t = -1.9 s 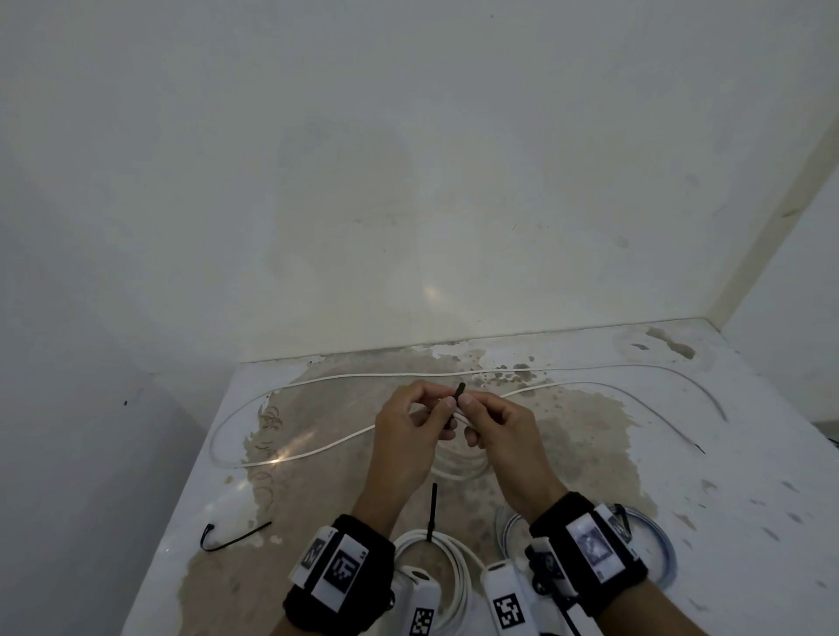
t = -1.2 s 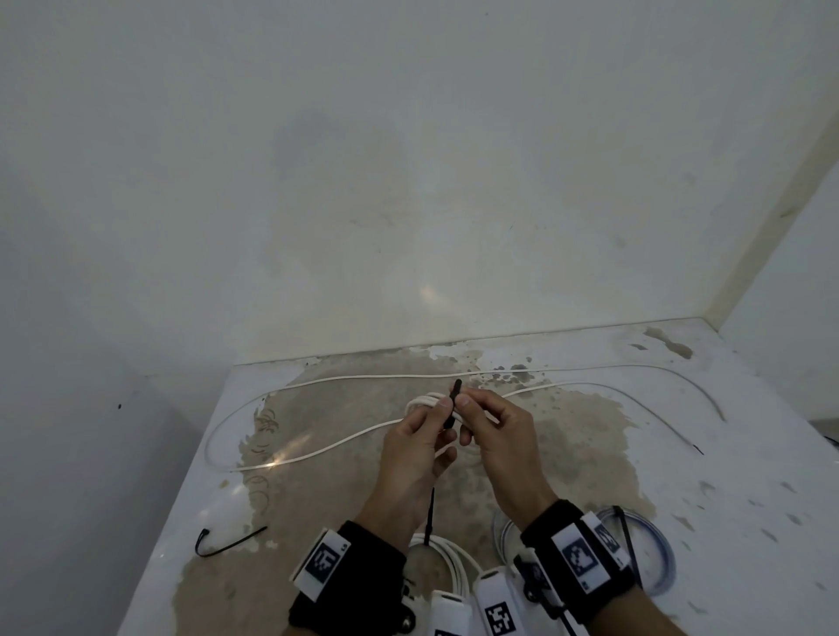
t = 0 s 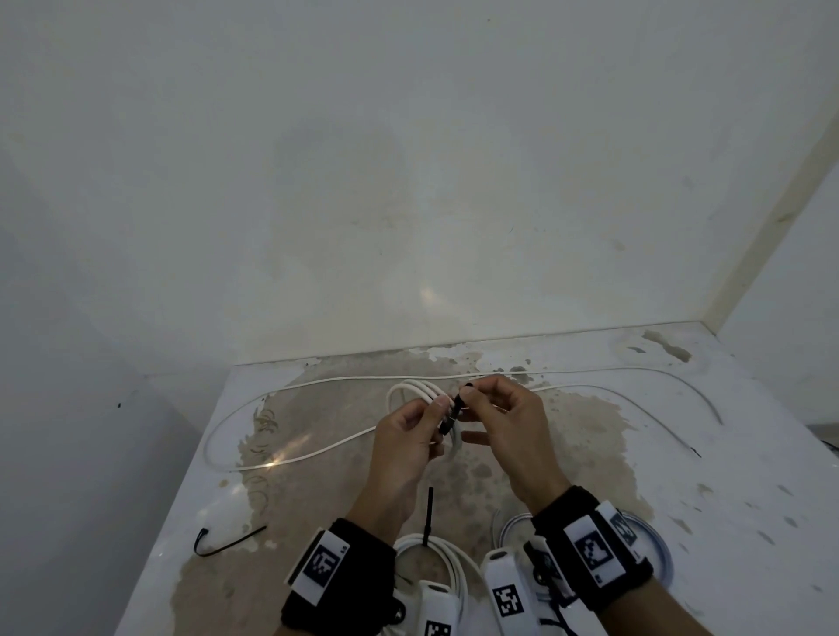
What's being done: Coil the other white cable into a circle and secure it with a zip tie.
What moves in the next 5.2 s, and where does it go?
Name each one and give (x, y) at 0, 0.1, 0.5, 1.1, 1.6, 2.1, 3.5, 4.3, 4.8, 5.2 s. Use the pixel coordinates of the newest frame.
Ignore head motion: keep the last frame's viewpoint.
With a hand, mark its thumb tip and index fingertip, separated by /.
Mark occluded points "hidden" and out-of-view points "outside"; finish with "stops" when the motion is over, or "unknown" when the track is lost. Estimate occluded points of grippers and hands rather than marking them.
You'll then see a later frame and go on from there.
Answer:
coiled white cable: (422, 409) (422, 410) (422, 410) (420, 417) (420, 415) (425, 420) (459, 454) (468, 471) (477, 479) (475, 493)
black zip tie: (452, 412) (452, 413) (449, 415) (453, 419) (456, 418) (454, 419) (472, 431) (478, 428) (489, 421) (477, 436)
left hand: (444, 397)/(455, 405) (446, 399)/(457, 407) (442, 404)/(456, 404) (446, 409)/(461, 419) (446, 409)/(463, 418) (446, 413)/(458, 415) (460, 417)/(477, 431) (453, 420)/(465, 416) (500, 441)/(490, 432) (479, 422)/(479, 445)
right hand: (466, 390)/(463, 399) (467, 390)/(464, 398) (461, 395)/(458, 400) (463, 402)/(457, 403) (461, 415)/(453, 397) (466, 421)/(446, 407) (477, 417)/(471, 424) (483, 413)/(478, 422) (493, 410)/(488, 425) (485, 417)/(478, 429)

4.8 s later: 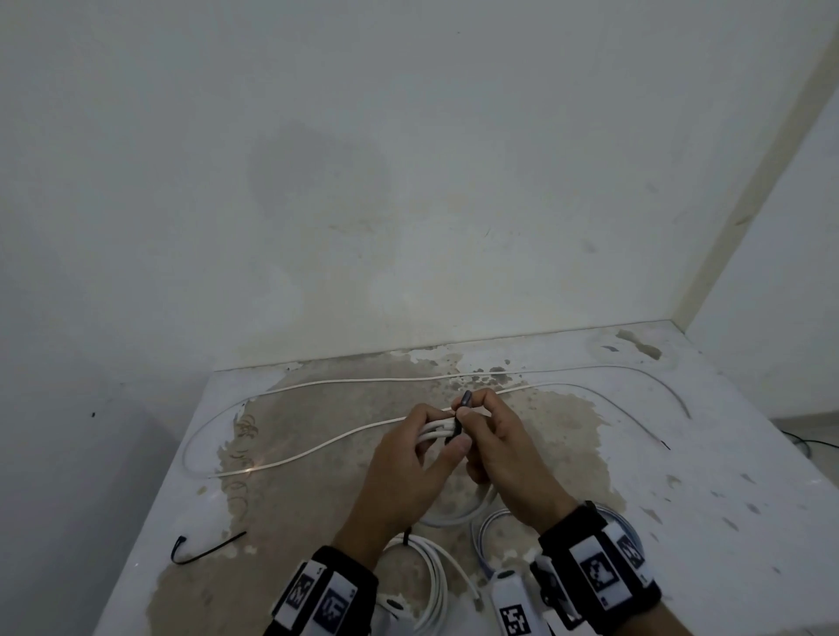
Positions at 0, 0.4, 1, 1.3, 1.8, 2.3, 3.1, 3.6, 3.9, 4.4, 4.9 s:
coiled white cable: (448, 472) (447, 486) (448, 498) (449, 497) (440, 484) (444, 487) (441, 486) (443, 497) (447, 499) (444, 507) (443, 478)
black zip tie: (460, 416) (450, 431) (444, 445) (440, 451) (433, 437) (441, 435) (440, 432) (450, 441) (460, 434) (454, 446) (437, 435)
left hand: (469, 434)/(461, 427) (451, 418)/(452, 440) (444, 431)/(448, 448) (438, 429)/(428, 452) (430, 416)/(420, 444) (435, 418)/(422, 444) (431, 417)/(435, 441) (443, 431)/(438, 454) (446, 435)/(431, 457) (449, 439)/(429, 462) (428, 408)/(434, 441)
right hand: (464, 405)/(460, 420) (457, 413)/(451, 425) (451, 417)/(455, 441) (449, 420)/(453, 436) (456, 421)/(453, 446) (453, 426)/(450, 450) (472, 430)/(471, 458) (455, 419)/(451, 447) (464, 411)/(464, 435) (460, 422)/(460, 444) (456, 434)/(454, 441)

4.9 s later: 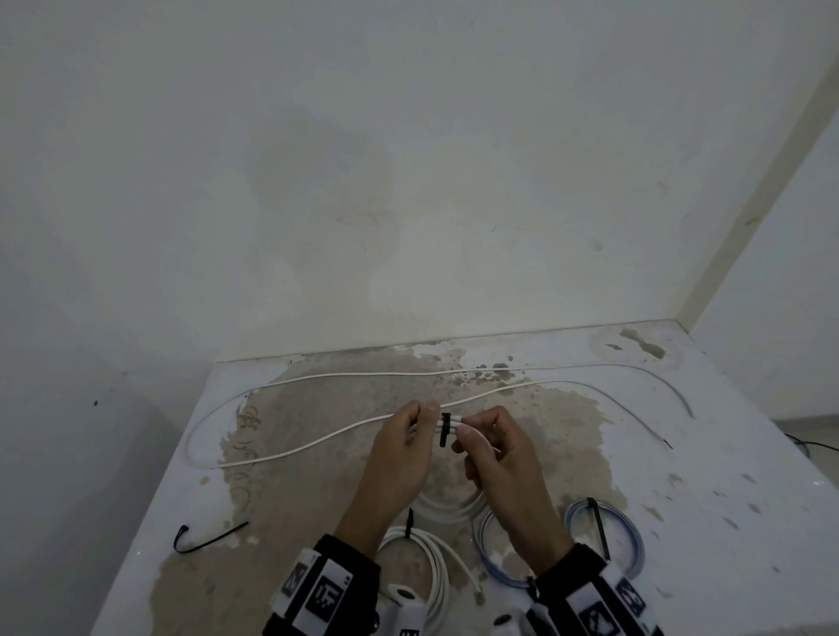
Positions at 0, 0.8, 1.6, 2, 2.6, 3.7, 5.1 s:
coiled white cable: (450, 472) (454, 481) (483, 474) (496, 472) (518, 501) (500, 476) (435, 517)
black zip tie: (444, 429) (461, 427) (484, 426) (497, 445) (516, 418) (490, 425) (427, 471)
left hand: (435, 402)/(441, 435) (454, 424)/(460, 441) (475, 410)/(489, 429) (504, 424)/(504, 444) (513, 433)/(509, 455) (473, 412)/(491, 438) (434, 439)/(434, 468)
right hand: (464, 428)/(461, 435) (468, 436)/(471, 445) (496, 428)/(482, 404) (505, 412)/(479, 417) (517, 394)/(507, 413) (530, 427)/(501, 423) (446, 454)/(430, 446)

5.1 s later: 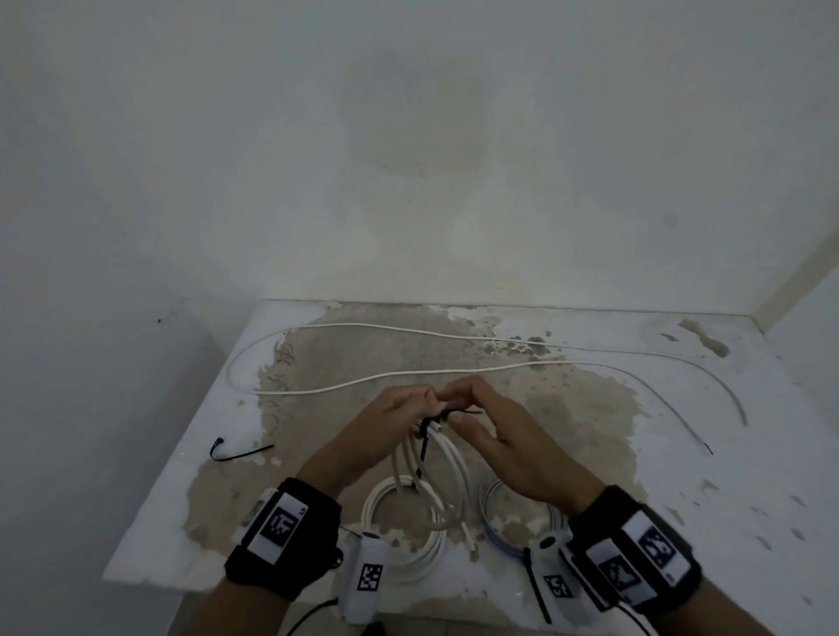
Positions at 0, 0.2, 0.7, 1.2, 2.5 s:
coiled white cable: (431, 472) (393, 431) (381, 408) (318, 431) (302, 483)
black zip tie: (430, 428) (419, 406) (377, 401) (330, 456) (297, 499)
left hand: (443, 398)/(436, 426) (390, 385)/(385, 390) (372, 386)/(381, 414) (334, 464)/(327, 471) (315, 489)/(312, 517)
right hand: (452, 414)/(438, 404) (416, 408)/(423, 422) (379, 404)/(387, 419) (383, 446)/(380, 437) (362, 489)/(360, 492)

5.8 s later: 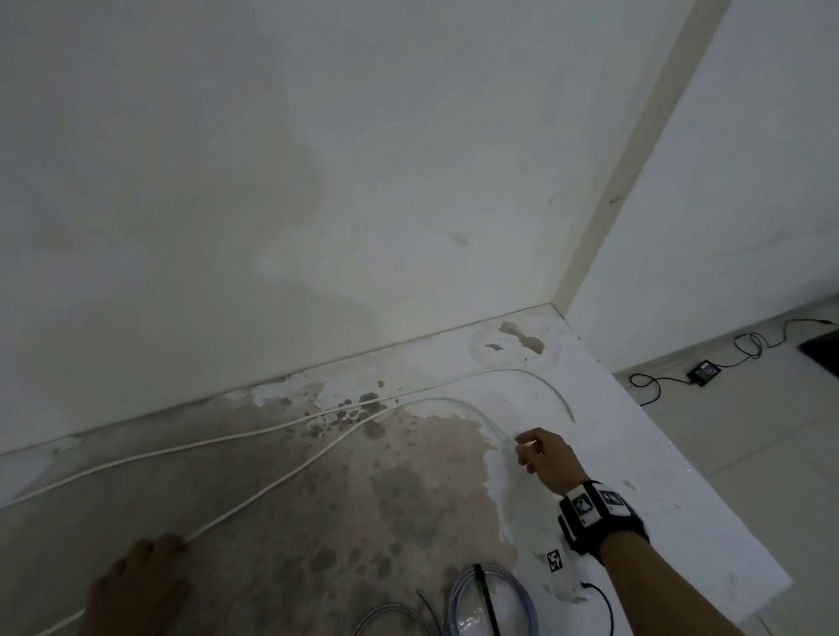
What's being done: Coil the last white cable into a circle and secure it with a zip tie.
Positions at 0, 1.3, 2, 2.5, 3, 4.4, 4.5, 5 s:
long white cable: (302, 439) (249, 223) (144, 321) (148, 345) (148, 339) (157, 407) (178, 395) (175, 384)
left hand: (183, 592)/(174, 546) (100, 276)/(57, 326) outside outside outside outside outside outside
right hand: (524, 448)/(522, 449) (450, 220)/(433, 226) (41, 471)/(30, 488) (127, 446)/(107, 472) (107, 434)/(128, 449) (257, 276)/(256, 312) (170, 287)/(162, 332) (176, 417)/(235, 308)

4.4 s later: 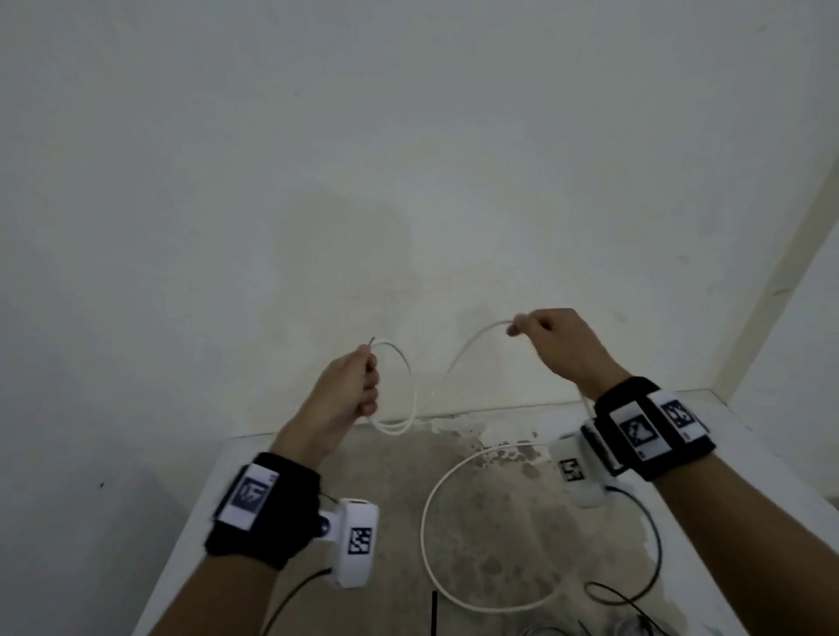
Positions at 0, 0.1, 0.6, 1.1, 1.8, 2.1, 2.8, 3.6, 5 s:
long white cable: (413, 400) (430, 393) (428, 385) (409, 382) (444, 401) (396, 357) (454, 386) (425, 413) (555, 446)
left hand: (365, 346)/(374, 364) (385, 350)/(396, 366) (378, 341)/(388, 351) (354, 346)/(362, 350) (413, 362)/(435, 375) (369, 328)/(376, 329) (443, 377)/(461, 402) (397, 356)/(414, 374) (534, 379)/(548, 419)
right hand: (519, 314)/(510, 337) (490, 312)/(477, 336) (468, 388)/(499, 333) (426, 395)/(425, 404) (446, 356)/(440, 375) (458, 393)/(447, 391) (482, 358)/(472, 361) (504, 489)/(482, 492) (549, 390)/(545, 410)

